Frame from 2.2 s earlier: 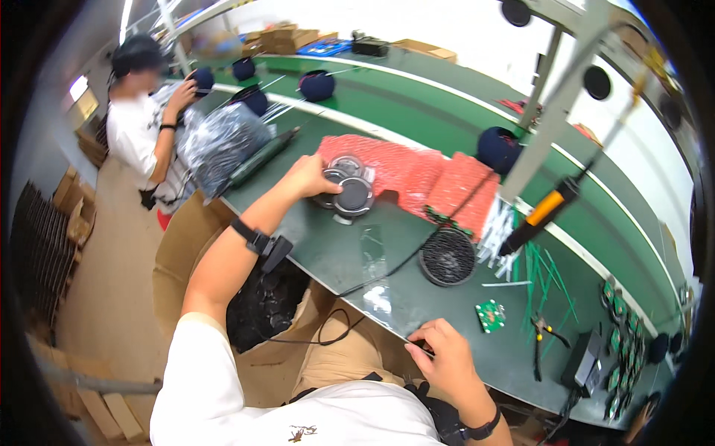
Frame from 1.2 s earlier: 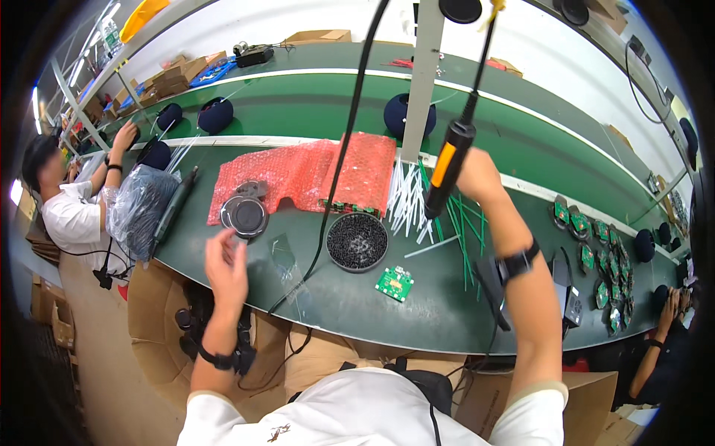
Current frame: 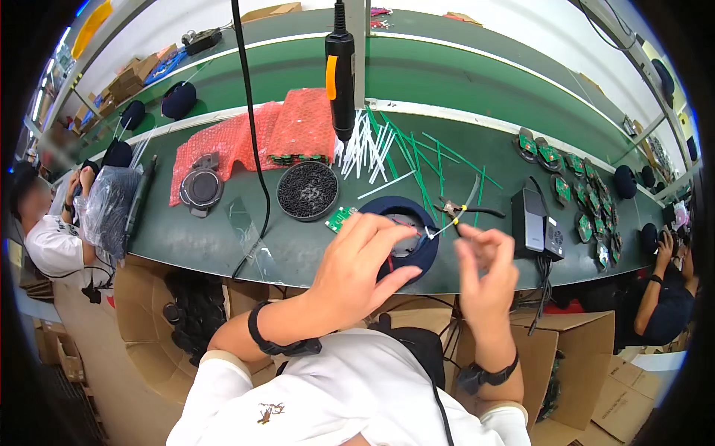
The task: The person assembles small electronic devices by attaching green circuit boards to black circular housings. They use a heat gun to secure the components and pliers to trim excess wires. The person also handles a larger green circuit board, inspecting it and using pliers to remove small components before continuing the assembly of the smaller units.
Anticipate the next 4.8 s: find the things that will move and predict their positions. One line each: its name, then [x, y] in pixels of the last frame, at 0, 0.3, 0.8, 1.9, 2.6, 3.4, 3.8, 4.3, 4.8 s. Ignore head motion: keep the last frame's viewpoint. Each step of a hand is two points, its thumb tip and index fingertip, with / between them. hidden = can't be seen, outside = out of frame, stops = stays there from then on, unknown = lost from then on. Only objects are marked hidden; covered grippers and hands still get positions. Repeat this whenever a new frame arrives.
navy round speaker shell: [398, 236] [388, 232] [388, 235] [404, 247] [411, 242] [444, 79] [459, 79] stops
navy round speaker shell: [179, 99] [179, 99] [179, 99] [179, 99] [179, 99] [231, 88] [212, 85] [341, 257] [403, 243]
yellow and black cutting pliers: [460, 214] [480, 212] [468, 282] [475, 236] [466, 223] [466, 223] [465, 226] [519, 208] [541, 289]
white zip tie tail: [460, 212] [474, 258] [484, 228] [440, 166] hidden hidden hidden hidden hidden
white zip tie tail: hidden hidden hidden hidden [218, 66] [218, 66] [270, 103] [422, 232] [484, 233]
left hand: [413, 274]/[414, 229] [430, 264]/[439, 235] [428, 264]/[433, 234] [391, 216]/[389, 216] [344, 156]/[337, 135] [220, 100]/[209, 83] [213, 94]/[197, 80] [321, 321]/[308, 279] [423, 287]/[455, 249]
right hand: [446, 257]/[471, 239] [474, 228]/[485, 228] [462, 294]/[475, 260] [468, 254]/[482, 226] [417, 290]/[435, 256] [445, 86]/[457, 68] [462, 236]/[487, 230] [535, 227]/[519, 231] [525, 303]/[540, 277]

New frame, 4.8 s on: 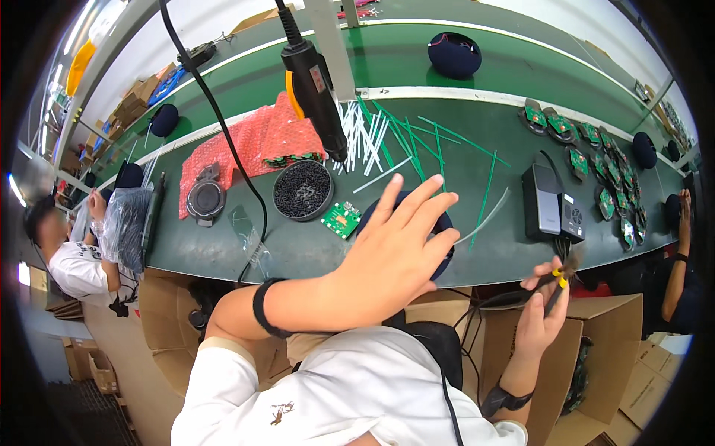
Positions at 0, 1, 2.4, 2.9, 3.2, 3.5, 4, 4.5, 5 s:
navy round speaker shell: [408, 234] [396, 233] [424, 238] [464, 75] [449, 57] [469, 58] stops
navy round speaker shell: [164, 119] [164, 119] [164, 119] [164, 119] [164, 119] [164, 119] [192, 111] [175, 278] [360, 243]
yellow and black cutting pliers: [556, 279] [466, 274] [495, 217] stops
white zip tie tail: [487, 219] [509, 257] hidden hidden hidden hidden hidden hidden hidden
white zip tie tail: hidden hidden [157, 127] [157, 127] [157, 127] [157, 127] [181, 101] [144, 240] [339, 256]
left hand: [423, 282]/[452, 240] [430, 274]/[455, 244] [315, 162]/[306, 162] [352, 278]/[352, 253] [293, 283]/[294, 267] [171, 140]/[170, 148] [168, 96]/[177, 97] [113, 199]/[159, 208] [462, 214]/[468, 221]
right hand: [541, 294]/[556, 263] [460, 287]/[467, 259] [422, 290]/[440, 253] [457, 85]/[475, 67] [442, 59]/[453, 47] [452, 83]/[451, 74] [456, 269]/[461, 272] [372, 318]/[376, 250] [452, 277]/[466, 240]

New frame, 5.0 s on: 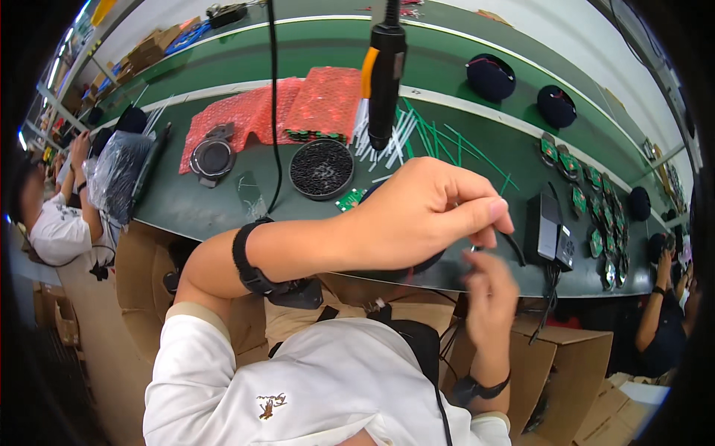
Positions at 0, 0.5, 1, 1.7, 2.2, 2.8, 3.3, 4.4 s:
navy round speaker shell: [402, 232] [408, 209] [426, 193] [425, 190] [417, 190] [406, 196] [454, 92] [409, 44]
yellow and black cutting pliers: [511, 244] [522, 232] [479, 280] [461, 249] [466, 249] [489, 225] stops
white zip tie tail: [388, 240] [474, 263] [508, 238] [506, 251] [501, 236] hidden hidden hidden
left hand: [500, 223]/[498, 231] [416, 256]/[446, 230] [438, 231]/[457, 220] [439, 232]/[456, 222] [452, 231]/[454, 231] [368, 154]/[354, 159] [349, 247]/[344, 243] [346, 247]/[344, 246]
right hand: [455, 280]/[474, 249] [513, 255]/[523, 247] [477, 291]/[487, 268] [456, 260]/[467, 234] [453, 244]/[466, 233] [421, 256]/[441, 217] [477, 132]/[502, 106] [410, 70]/[419, 49]

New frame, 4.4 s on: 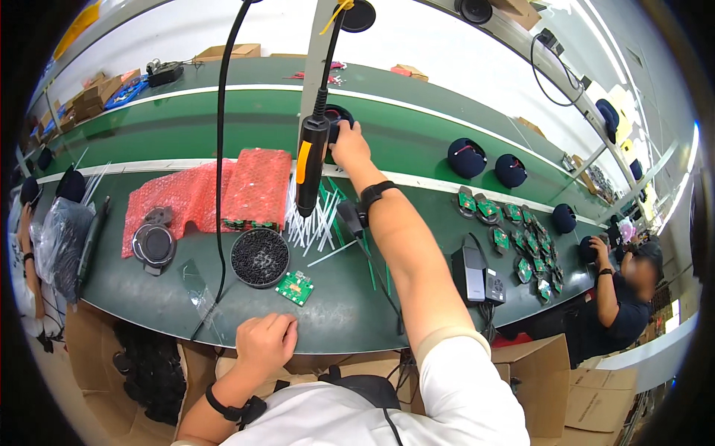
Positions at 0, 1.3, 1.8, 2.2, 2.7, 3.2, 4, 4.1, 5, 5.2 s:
black round plastic housing: [154, 245] [154, 248] [293, 332] [315, 320] [317, 322] [321, 316] [331, 321] [331, 321] [339, 318] [339, 321]
small green circuit board: [295, 288] [295, 288] [333, 299] [338, 323] [368, 306] [369, 302] [332, 323] [332, 323] hidden hidden
navy round speaker shell: [334, 124] [314, 178] stops
left hand: [293, 326]/[292, 326] [147, 251]/[133, 243] [278, 349]/[274, 346] [319, 342]/[311, 318] [300, 329]/[297, 301] [314, 346]/[304, 313] [330, 359]/[322, 320] [328, 361]/[325, 321] [327, 330]/[322, 307] [328, 330]/[324, 310]
right hand: [333, 145]/[342, 123] [381, 307]/[387, 309] [344, 312]/[345, 295] [353, 337]/[359, 315] [378, 309]/[381, 301] [379, 310]/[383, 293] [343, 327]/[343, 309] [347, 325]/[346, 306] [339, 324]/[341, 307] [340, 326]/[341, 309]

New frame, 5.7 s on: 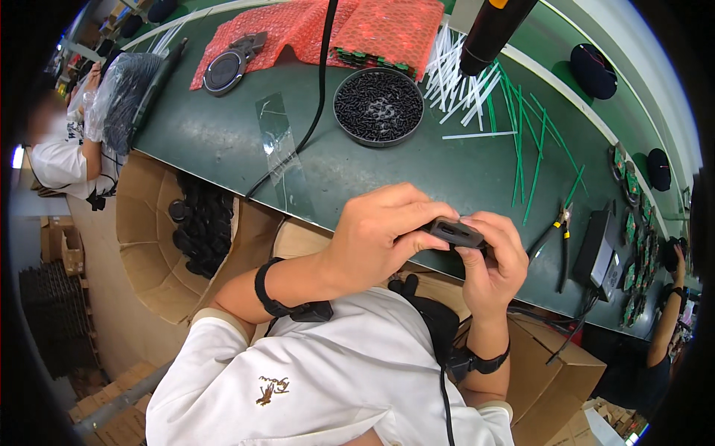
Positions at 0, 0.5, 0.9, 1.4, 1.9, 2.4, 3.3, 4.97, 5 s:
black round plastic housing: [455, 234] [454, 235] [455, 233] [455, 236] [457, 218] [447, 222] [445, 223] [449, 229] [449, 230]
small green circuit board: hidden hidden hidden hidden [456, 204] [449, 226] [446, 226] [452, 230] [452, 231]
black and orange electric screwdriver: [494, 27] [494, 27] [494, 27] [494, 27] [494, 27] [494, 27] [494, 27] [589, 177] [588, 177]
left hand: [437, 243]/[448, 213] [435, 247]/[452, 214] [439, 247]/[464, 209] [441, 248]/[457, 217] [433, 235]/[453, 218] [426, 280]/[445, 239] [389, 129]/[387, 120] [430, 216]/[437, 202] [431, 216]/[437, 202]
right hand: [452, 241]/[466, 221] [454, 241]/[467, 224] [457, 241]/[469, 225] [456, 243]/[469, 227] [463, 237]/[472, 220] [459, 239]/[468, 216] [474, 230]/[489, 203] [535, 142]/[546, 118] [535, 143]/[546, 119]

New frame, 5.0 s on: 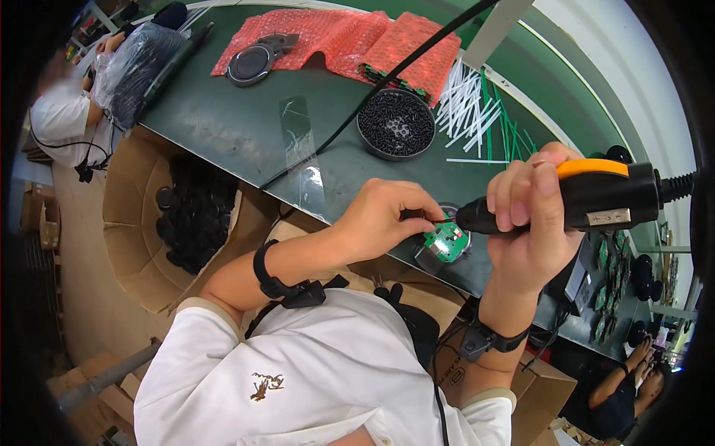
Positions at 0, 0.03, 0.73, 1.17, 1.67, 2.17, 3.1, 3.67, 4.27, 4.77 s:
black round plastic housing: [445, 240] [444, 240] [445, 240] [446, 240] [446, 241] [446, 242] [562, 168] hidden hidden hidden
small green circuit board: [447, 241] [447, 241] [448, 239] [449, 241] [449, 241] [451, 241] [565, 166] hidden hidden hidden
black and orange electric screwdriver: [570, 198] [569, 199] [566, 208] [562, 206] [560, 206] [555, 208] [501, 18] stops
left hand: [431, 226]/[438, 214] [431, 226]/[438, 214] [440, 237]/[453, 208] [440, 240]/[448, 216] [440, 239]/[448, 215] [440, 238]/[448, 215] [402, 214]/[407, 203] [399, 220]/[403, 214] [412, 221]/[410, 214] outside
right hand: [536, 169]/[544, 153] [536, 170]/[544, 154] [534, 166]/[535, 161] [530, 164]/[532, 157] [522, 161]/[526, 164] [493, 176]/[512, 175] [583, 183]/[577, 182] [615, 300]/[615, 303] [630, 299]/[625, 297] [504, 261]/[504, 264]

